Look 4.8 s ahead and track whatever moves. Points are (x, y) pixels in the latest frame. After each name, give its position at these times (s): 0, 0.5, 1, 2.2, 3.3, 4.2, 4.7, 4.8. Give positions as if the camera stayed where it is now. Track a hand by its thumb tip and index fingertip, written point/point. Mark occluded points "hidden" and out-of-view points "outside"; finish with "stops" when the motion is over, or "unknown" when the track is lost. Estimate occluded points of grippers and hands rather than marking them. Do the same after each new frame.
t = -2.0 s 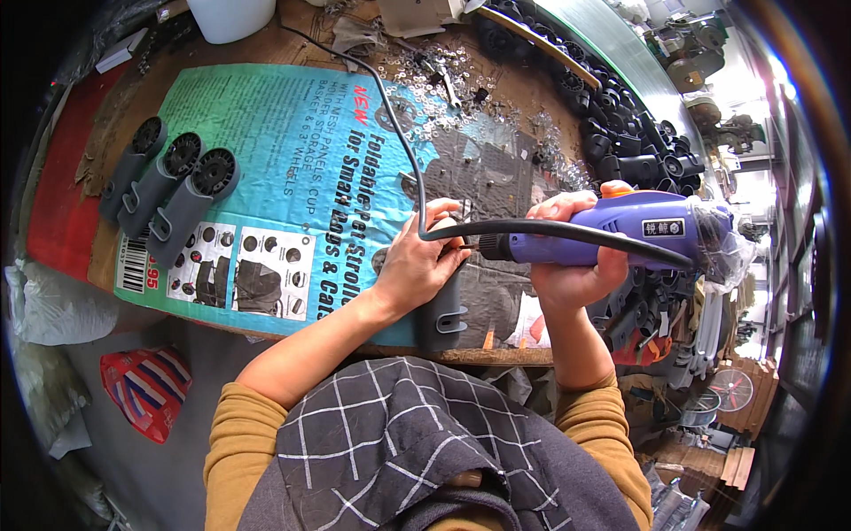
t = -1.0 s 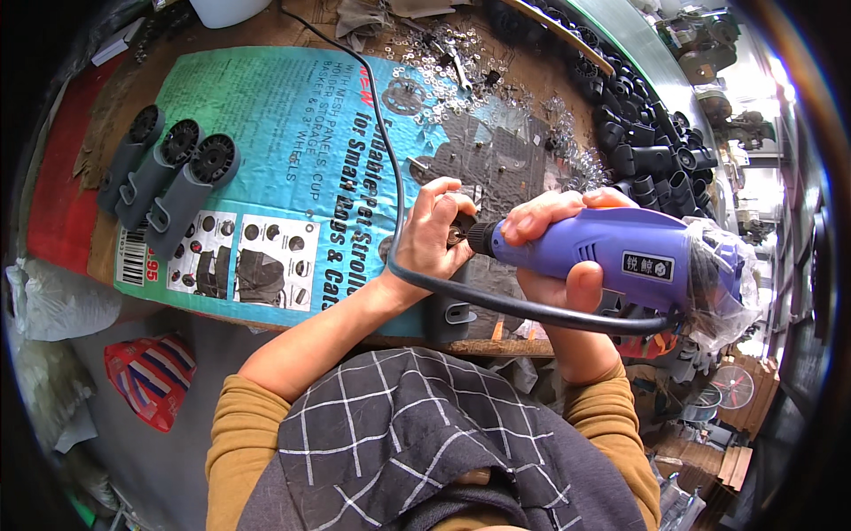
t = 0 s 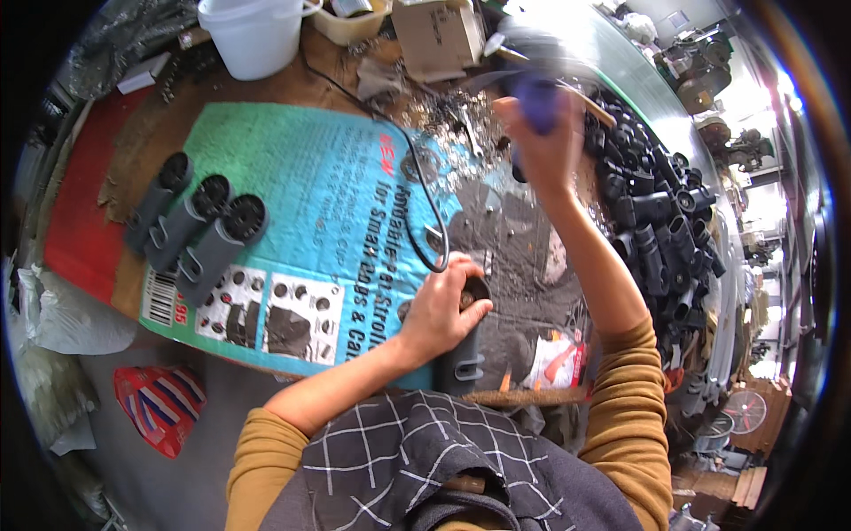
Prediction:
purple electric screwdriver: (535, 96) (459, 125) stops
gray plastic stroller hinge arm: (461, 339) (464, 315) (659, 294) (643, 313) stops
gray plastic stroller hinge arm: (221, 247) (221, 247) (232, 231) (404, 334) (464, 320) stops
dark plastic hinge cap with socket: hidden hidden hidden hidden hidden (614, 188) (533, 271) (534, 279)
left hand: (487, 306)/(478, 272) (471, 271)/(467, 245) (257, 233)/(245, 187) (430, 330)/(425, 256) (484, 313)/(477, 252) (478, 280)/(457, 234) (519, 296)/(516, 252) (519, 307)/(518, 261)
right hand: (507, 111)/(529, 97) (477, 208)/(495, 155) (641, 300)/(675, 286) (591, 275)/(592, 276) (490, 289)/(492, 270) (604, 183)/(618, 186) (535, 298)/(554, 266) (533, 308)/(552, 277)

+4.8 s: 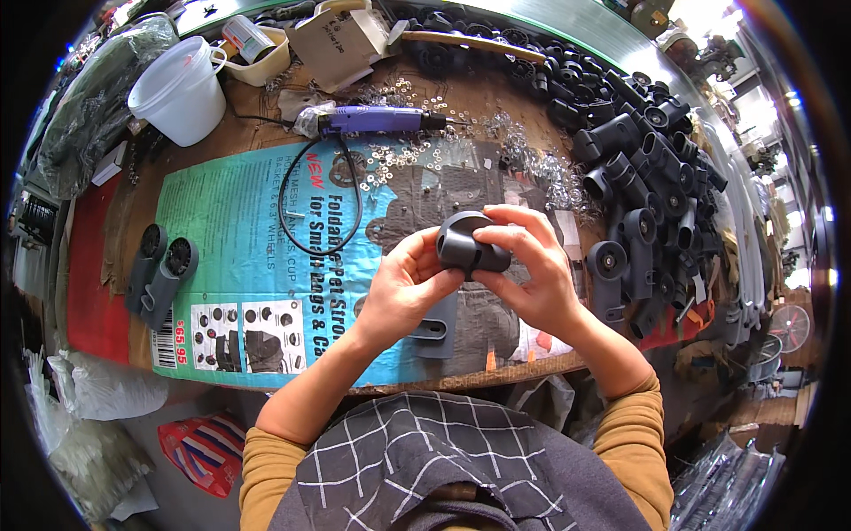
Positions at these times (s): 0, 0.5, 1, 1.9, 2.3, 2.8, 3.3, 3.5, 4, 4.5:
gray plastic stroller hinge arm: (436, 312) (439, 293) (442, 306) (429, 302) (444, 316) (434, 309) (393, 336) (393, 336) (436, 320) (437, 321)
dark plastic hinge cap with socket: (471, 244) (499, 245) (446, 257) (460, 266) (451, 300) (402, 295) hidden hidden hidden hidden
thin metal bolt: hidden hidden hidden hidden hidden hidden (398, 278) (399, 261) (437, 170) (434, 250)
left hand: (461, 278)/(456, 231) (447, 309)/(422, 237) (439, 274)/(429, 243) (475, 248)/(450, 248) (469, 345)/(446, 286) (392, 319)/(380, 275) (409, 301)/(390, 270) (404, 302)/(389, 272) (457, 285)/(435, 248) (456, 285)/(429, 239)
right hand: (480, 276)/(484, 236) (500, 262)/(509, 234) (461, 272)/(451, 241) (459, 277)/(473, 236) (449, 349)/(449, 300) (413, 309)/(414, 291) (412, 310)/(406, 288) (425, 284)/(415, 265) (440, 169)/(443, 166) (441, 253)/(443, 245)

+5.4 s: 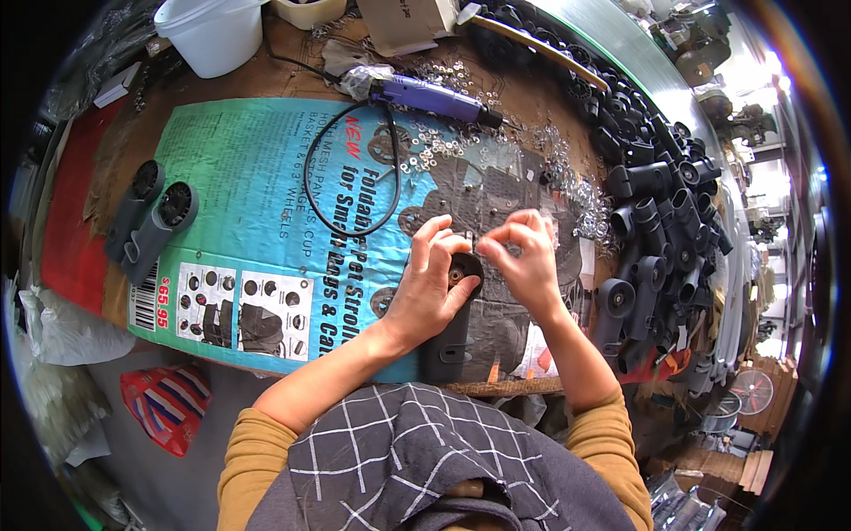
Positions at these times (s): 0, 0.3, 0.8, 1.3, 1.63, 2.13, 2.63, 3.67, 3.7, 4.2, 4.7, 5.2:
purple electric screwdriver: (429, 100) (429, 100) (443, 78) (586, 219) (633, 280) (612, 307) (597, 313) (577, 126) (549, 88) (401, 89) stops
gray plastic stroller hinge arm: (449, 321) (451, 323) (446, 325) (447, 326) (450, 326) (448, 327) (449, 324) (446, 324) (447, 321) (438, 306) (668, 245) (680, 258)
gray plastic stroller hinge arm: (161, 230) (161, 230) (161, 230) (161, 230) (161, 230) (161, 230) (161, 230) (161, 230) (161, 230) (161, 230) (161, 230) (269, 256)
left hand: (475, 281)/(467, 247) (474, 284)/(467, 275) (479, 284)/(467, 276) (477, 281)/(466, 270) (473, 281)/(469, 272) (472, 284)/(467, 271) (465, 286)/(465, 268) (475, 276)/(469, 248) (475, 276)/(470, 248) (455, 255)/(453, 230) (239, 189)/(222, 139) (272, 237)/(261, 163)
right hand: (479, 246)/(487, 240) (468, 210)/(483, 199) (457, 116)/(467, 68) (554, 216)/(573, 198) (651, 295)/(633, 217) (609, 332)/(602, 229) (565, 344)/(580, 231) (561, 126)/(556, 74) (497, 99)/(518, 63) (427, 156)/(440, 116) (631, 259)/(672, 247) (669, 249)/(690, 247)

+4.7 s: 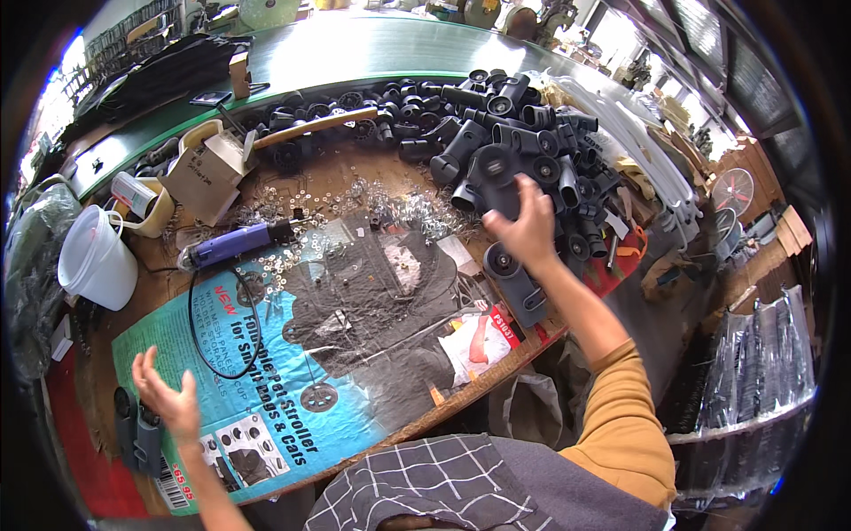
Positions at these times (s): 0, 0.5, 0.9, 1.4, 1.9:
gray plastic stroller hinge arm: (496, 186) (534, 179) stops
gray plastic stroller hinge arm: (149, 435) (221, 412) (362, 364) stops
small metal coil spring: hidden hidden hidden (337, 282) (348, 334)
left hand: (183, 379)/(151, 352) (216, 399)/(179, 355) (373, 337)/(325, 314) (332, 289)/(327, 274) (364, 360)/(328, 318)
right hand: (485, 222)/(513, 180) (525, 180)/(542, 160) (340, 250)/(352, 240) (341, 295)/(340, 271) (357, 335)/(344, 320)

